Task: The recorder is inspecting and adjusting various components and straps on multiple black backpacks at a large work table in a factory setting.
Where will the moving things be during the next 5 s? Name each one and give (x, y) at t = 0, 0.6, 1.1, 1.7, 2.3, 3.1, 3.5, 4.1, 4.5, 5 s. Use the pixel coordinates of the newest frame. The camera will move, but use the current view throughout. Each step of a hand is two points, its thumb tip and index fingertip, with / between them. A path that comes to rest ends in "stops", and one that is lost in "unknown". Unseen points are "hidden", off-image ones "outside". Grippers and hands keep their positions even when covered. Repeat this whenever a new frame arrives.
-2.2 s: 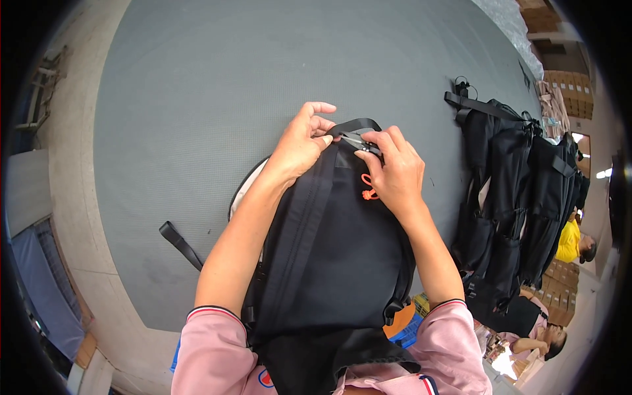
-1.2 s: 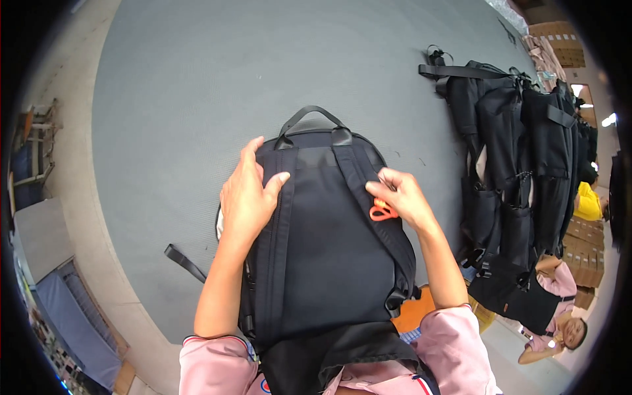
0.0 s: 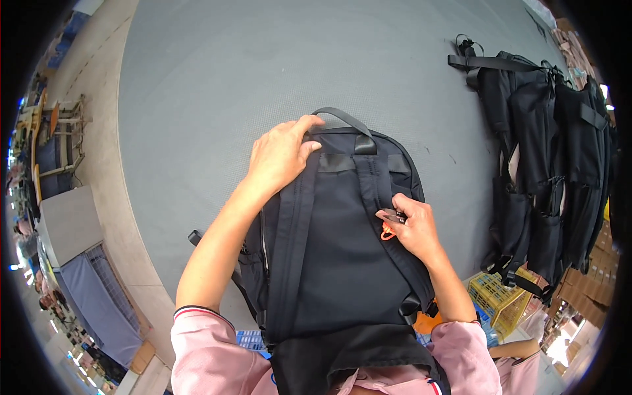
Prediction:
black backpack: (338, 240) (342, 272) (346, 283) (357, 286) (344, 249) (339, 246) (337, 249) (337, 305) (331, 338) (338, 334)
thread snips with orange cord: (393, 215) (340, 234) (350, 216) (439, 263) (426, 233) (424, 198) (436, 223) (351, 303) (368, 338) (367, 356)
left hand: (316, 140)/(318, 130) (320, 207)/(331, 140) (329, 233)/(339, 153) (315, 249)/(324, 168) (289, 230)/(267, 201) (279, 154)/(280, 150) (270, 164)/(275, 171) (272, 274)/(299, 270) (338, 369)/(312, 354) (335, 358)/(336, 340)
right hand: (380, 213)/(403, 213) (314, 235)/(336, 229) (352, 220)/(359, 215) (408, 250)/(427, 246) (409, 240)/(421, 236) (401, 207)/(406, 200) (411, 224)/(426, 200) (322, 313)/(330, 298) (342, 343)/(346, 334) (366, 352)/(373, 359)

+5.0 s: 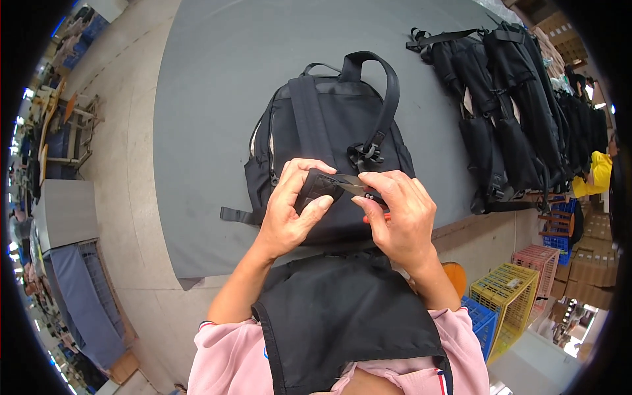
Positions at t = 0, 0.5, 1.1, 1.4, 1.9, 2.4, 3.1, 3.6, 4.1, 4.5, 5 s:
thread snips with orange cord: (361, 190) (349, 189) (387, 182) (372, 200) (364, 201) (371, 204) (365, 205) (374, 208) (331, 189) (341, 167) (357, 203)
left hand: (330, 201)/(330, 174) (325, 207)/(325, 184) (333, 210)/(331, 186) (341, 211)/(333, 186) (349, 215)/(337, 190) (350, 217)/(335, 193) (354, 221)/(340, 194) (274, 199)/(279, 198) (300, 224)/(317, 230) (339, 230)/(330, 214) (326, 212)/(330, 199)
right hand: (361, 197)/(367, 177) (357, 196)/(357, 178) (396, 186)/(377, 174) (368, 207)/(375, 191) (361, 207)/(369, 193) (361, 212)/(369, 199) (360, 207)/(369, 197) (364, 210)/(372, 198) (314, 193)/(310, 186) (325, 173)/(310, 174) (356, 210)/(361, 192)

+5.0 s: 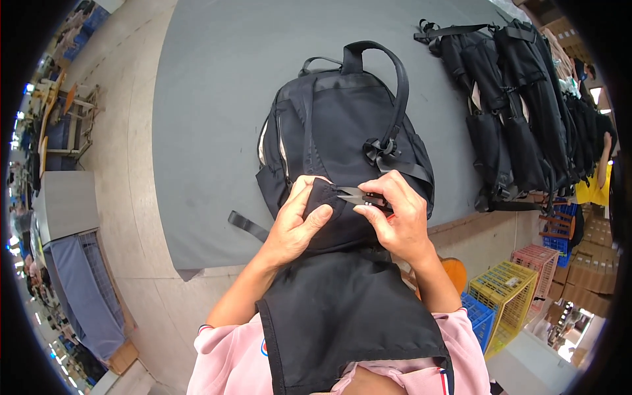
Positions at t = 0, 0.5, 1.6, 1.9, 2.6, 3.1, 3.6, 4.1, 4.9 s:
black backpack: (344, 156) (342, 157) (340, 153) (336, 153) (331, 147) (332, 151) (336, 153) stops
thread snips with orange cord: (362, 197) (359, 196) (315, 187) (317, 211) (328, 156) (368, 151) (350, 172) (353, 173) (355, 179)
left hand: (331, 206)/(335, 192) (335, 212)/(338, 191) (271, 149)/(266, 161) (278, 139)/(284, 137) (300, 169)/(308, 155) (317, 180)/(324, 165) (319, 173)/(321, 163) (319, 175)/(320, 163) (317, 179)/(318, 166)
right hand: (361, 205)/(367, 186) (364, 199)/(365, 187) (312, 193)/(307, 182) (331, 213)/(314, 203) (329, 163)/(332, 150) (346, 154)/(341, 145) (349, 175)/(354, 163) (347, 178)/(353, 164) (349, 185)/(355, 171)

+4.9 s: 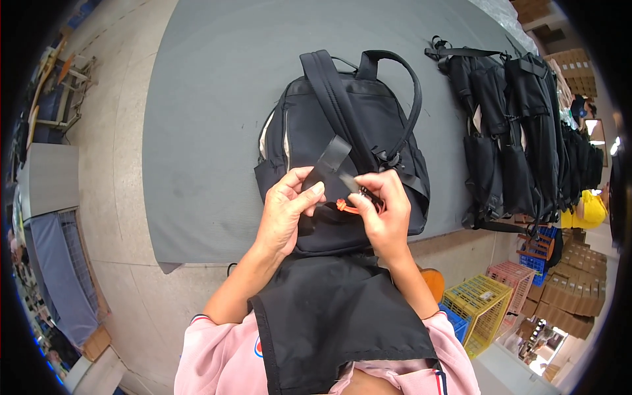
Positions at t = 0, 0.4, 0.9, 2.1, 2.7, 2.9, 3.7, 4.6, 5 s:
black backpack: (344, 161) (344, 159) (341, 159) (343, 163) (344, 161) (345, 161) (344, 162) (341, 163) (357, 175)
thread snips with orange cord: (359, 189) (359, 163) (356, 171) (355, 189) (357, 189) (346, 204) (355, 191) (365, 256) (361, 262)
left hand: (321, 185)/(321, 171) (333, 203)/(326, 170) (321, 187)/(324, 185) (316, 190)/(320, 180) (334, 195)/(335, 194) (329, 191)/(332, 198) (327, 188)/(330, 184) (287, 198)/(285, 185) (313, 241)/(312, 226)
right hand: (352, 194)/(360, 181) (339, 162)/(335, 150) (341, 176)/(335, 165) (363, 198)/(360, 177) (344, 194)/(345, 177) (354, 192)/(346, 184) (357, 197)/(361, 183) (356, 248)/(352, 240) (345, 266)/(356, 243)

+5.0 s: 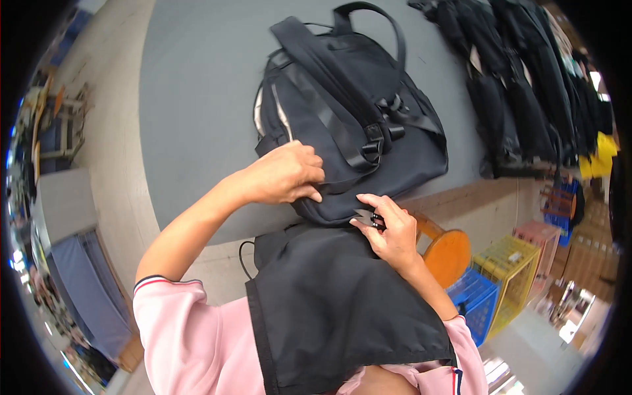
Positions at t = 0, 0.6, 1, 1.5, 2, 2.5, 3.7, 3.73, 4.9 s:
black backpack: (351, 123) (363, 141) (357, 139) (358, 134) (362, 136) (358, 136) (346, 111) (347, 112) (344, 130)
thread snips with orange cord: (370, 218) (402, 229) (400, 224) (424, 223) (406, 219) (401, 215) (341, 229) (338, 229) (413, 200)
left hand: (315, 202)/(312, 185) (391, 197)/(374, 207) (391, 206)/(370, 204) (385, 188)/(364, 191) (385, 185)/(366, 192) (384, 187)/(371, 195) (268, 139)/(287, 150) (261, 136)/(280, 148) (395, 158)/(405, 146)
right hand: (354, 225)/(362, 197) (386, 229)/(398, 221) (401, 232)/(408, 214) (421, 230)/(428, 215) (414, 230)/(415, 214) (411, 225)/(408, 210) (341, 203)/(346, 193) (339, 203)/(342, 192) (399, 188)/(403, 174)

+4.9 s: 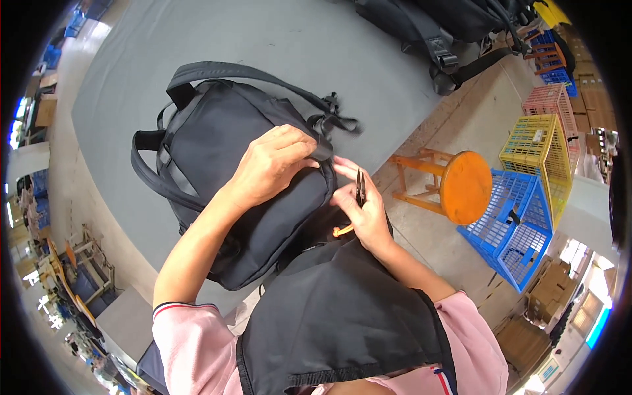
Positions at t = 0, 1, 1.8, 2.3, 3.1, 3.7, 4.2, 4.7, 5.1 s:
black backpack: (247, 180) (235, 194) (235, 194) (234, 197) (232, 198) (233, 198) (219, 204) (215, 202) (221, 203)
thread snips with orange cord: (360, 190) (337, 181) (326, 180) (327, 182) (323, 177) (321, 185) (310, 205) (353, 158) (300, 138)
left hand: (312, 166)/(310, 151) (305, 152)/(304, 142) (302, 156)/(293, 126) (302, 158)/(294, 130) (301, 157)/(296, 132) (300, 160)/(298, 137) (219, 191)/(219, 177) (266, 215)/(267, 186) (265, 217)/(265, 191)
right hand: (334, 192)/(339, 167) (342, 188)/(342, 168) (340, 187)/(334, 172) (342, 188)/(330, 173) (336, 188)/(324, 173) (341, 193)/(327, 182) (312, 212)/(301, 200) (331, 160)/(326, 147) (288, 147)/(305, 153)

